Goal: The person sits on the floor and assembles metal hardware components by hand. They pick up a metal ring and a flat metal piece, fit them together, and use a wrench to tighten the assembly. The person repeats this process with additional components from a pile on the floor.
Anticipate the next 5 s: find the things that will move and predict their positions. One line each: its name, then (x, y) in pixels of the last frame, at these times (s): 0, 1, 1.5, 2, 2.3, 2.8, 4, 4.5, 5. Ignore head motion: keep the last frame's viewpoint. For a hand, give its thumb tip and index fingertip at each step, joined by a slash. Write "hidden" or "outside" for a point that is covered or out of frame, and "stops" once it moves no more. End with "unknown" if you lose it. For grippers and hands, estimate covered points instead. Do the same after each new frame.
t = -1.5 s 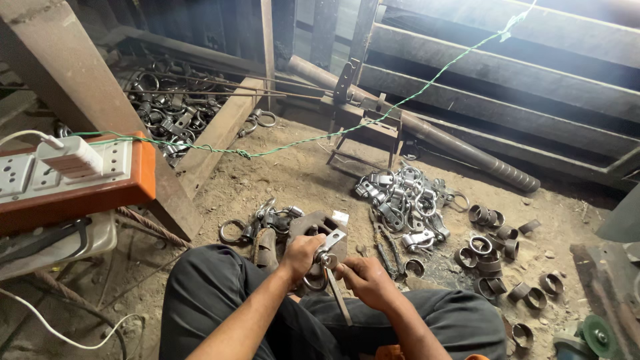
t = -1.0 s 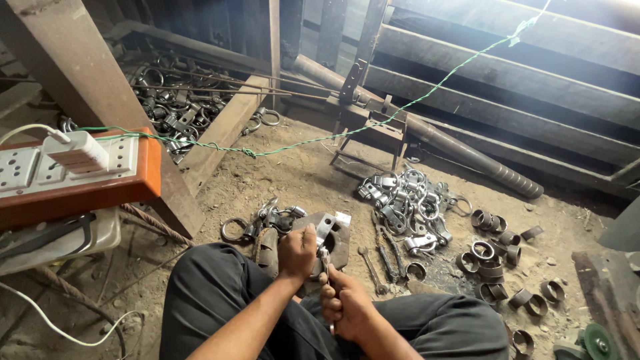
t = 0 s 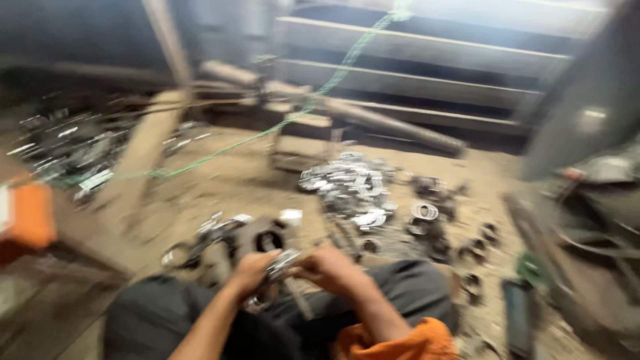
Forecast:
shiny metal ring and bracket assembly: (279, 268) (286, 267) (276, 244) (277, 247) (285, 264) (271, 245) (276, 245) (262, 243) (281, 259)
small steel wrench: hidden (300, 261) (284, 276) (292, 256) (297, 262) (283, 272) (288, 270) (283, 261) (287, 262)
left hand: (275, 254)/(280, 269) (287, 244)/(292, 262) (260, 231)/(266, 250) (263, 230)/(273, 242) (285, 241)/(292, 254) (252, 231)/(260, 247) (257, 227)/(265, 244) (242, 229)/(251, 243) (274, 234)/(281, 249)
right hand: (292, 276)/(293, 271) (298, 268)/(299, 264) (285, 265)/(286, 287) (296, 260)/(299, 265) (295, 266)/(308, 271) (285, 268)/(285, 289) (287, 260)/(293, 282) (292, 254)/(299, 278) (291, 262)/(302, 268)

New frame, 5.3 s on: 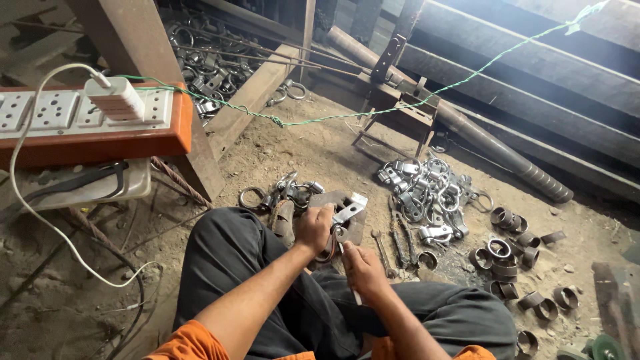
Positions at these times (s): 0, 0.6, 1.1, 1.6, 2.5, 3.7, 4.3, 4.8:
shiny metal ring and bracket assembly: (339, 223) (336, 221) (342, 232) (335, 221) (342, 235) (350, 219) (350, 215) (347, 210)
small steel wrench: (344, 252) (347, 240) (345, 244) (340, 251) (347, 245) (343, 255) (360, 240) (367, 237)
left hand: (329, 203)/(330, 219) (324, 202)/(326, 216) (333, 208)/(335, 225) (327, 201)/(329, 211) (336, 211)/(335, 228) (335, 204)/(334, 218) (354, 207)/(356, 212) (349, 204)/(347, 209)
right hand: (348, 242)/(350, 267) (352, 244)/(352, 251) (350, 244)/(356, 267) (347, 247)/(346, 272) (351, 247)/(358, 263) (350, 250)/(347, 278) (367, 241)/(367, 264) (371, 236)/(363, 256)

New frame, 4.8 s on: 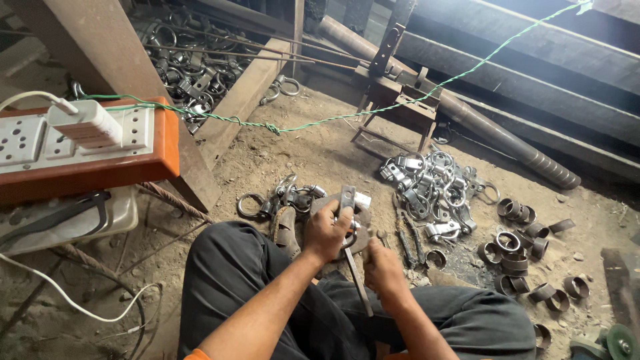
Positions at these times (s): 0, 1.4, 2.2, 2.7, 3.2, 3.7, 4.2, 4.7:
shiny metal ring and bracket assembly: (348, 216) (369, 237) (363, 227) (373, 246) (375, 245) (374, 237) stops
small steel wrench: (371, 241) (384, 257) (388, 266) (393, 254) (398, 253) (394, 261) (395, 264) (391, 270)
left hand: (350, 209)/(348, 214) (383, 262)/(374, 236) (384, 250)/(374, 222) (382, 276)/(392, 246) (384, 278)/(396, 240) (388, 266)/(382, 232) (388, 264)/(381, 229) (387, 250)/(376, 228)
right hand: (376, 240)/(368, 261) (390, 257)/(387, 279) (401, 263)/(401, 287) (395, 257)/(411, 261) (399, 255)/(415, 259) (401, 258)/(405, 281) (401, 264)/(406, 293) (401, 265)/(398, 292)

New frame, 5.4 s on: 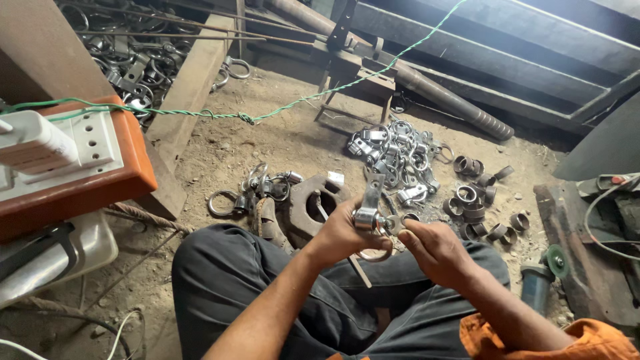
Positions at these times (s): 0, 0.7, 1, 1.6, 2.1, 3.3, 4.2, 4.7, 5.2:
shiny metal ring and bracket assembly: (369, 219) (366, 210) (368, 218) (375, 225) (377, 228) (374, 214) (364, 215) (355, 214) (352, 214)
small steel wrench: (397, 226) (386, 226) (392, 226) (393, 216) (395, 229) (393, 237) (385, 234) (377, 225) (375, 224)
left hand: (389, 245)/(388, 211) (388, 235)/(380, 206) (389, 243)/(388, 211) (381, 253)/(392, 218) (387, 259)/(390, 222) (392, 238)/(377, 205) (366, 211)/(373, 206) (351, 206)/(362, 210) (351, 205)/(357, 215)
right hand: (402, 233)/(414, 244) (392, 225)/(395, 244) (396, 227)/(408, 236) (397, 223)/(415, 211) (400, 233)/(418, 232) (401, 231)/(414, 260) (387, 238)/(378, 248) (378, 233)/(368, 241) (376, 233)/(365, 242)

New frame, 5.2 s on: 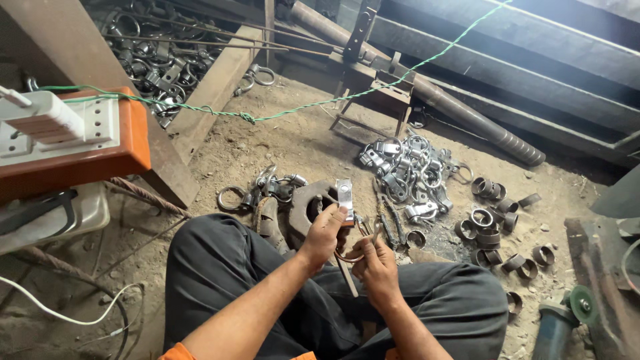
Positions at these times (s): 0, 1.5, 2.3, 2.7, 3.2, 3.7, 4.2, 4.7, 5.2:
shiny metal ring and bracket assembly: (346, 218) (350, 234) (356, 232) (351, 229) (354, 223) (360, 226) (351, 222) (359, 240) (364, 244)
small steel wrench: (368, 231) (373, 234) (372, 230) (371, 233) (371, 243) (375, 251) (378, 251) (379, 239) (382, 244)
left hand: (344, 209)/(349, 219) (363, 254)/(366, 229) (361, 251)/(368, 225) (368, 255)/(370, 224) (372, 253)/(360, 221) (372, 255)/(360, 218) (370, 253)/(358, 221) (363, 263)/(371, 241) (369, 265)/(377, 240)
right hand: (368, 240)/(357, 248) (372, 238)/(391, 244) (372, 232)/(387, 235) (373, 234)/(385, 249) (377, 243)/(376, 264) (382, 247)/(386, 273) (389, 242)/(389, 271) (381, 244)/(399, 249) (384, 249)/(404, 252)

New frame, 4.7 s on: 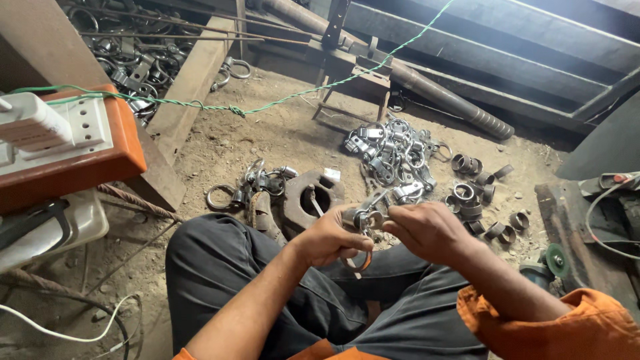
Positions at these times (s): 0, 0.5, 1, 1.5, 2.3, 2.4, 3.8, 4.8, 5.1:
shiny metal ring and bracket assembly: (363, 222) (368, 225) (368, 222) (370, 215) (347, 207) (346, 211) (353, 220) (357, 218) (360, 210)
small steel wrench: (381, 219) (384, 223) (388, 229) (385, 234) (371, 224) (371, 222) (378, 227) stops
left hand: (370, 244)/(374, 222) (376, 245)/(379, 221) (387, 249)/(383, 215) (387, 241)/(369, 215) (359, 208)/(353, 203) (338, 194)/(348, 206) (344, 194)/(345, 220) (379, 238)/(375, 217) (383, 239)/(367, 209)
right hand: (384, 224)/(401, 226) (386, 229)/(406, 229) (389, 230)/(400, 242) (392, 234)/(393, 261) (374, 231)/(371, 241) (368, 231)/(364, 236) (385, 225)/(381, 236) (380, 224)/(390, 236) (384, 225)/(390, 247)

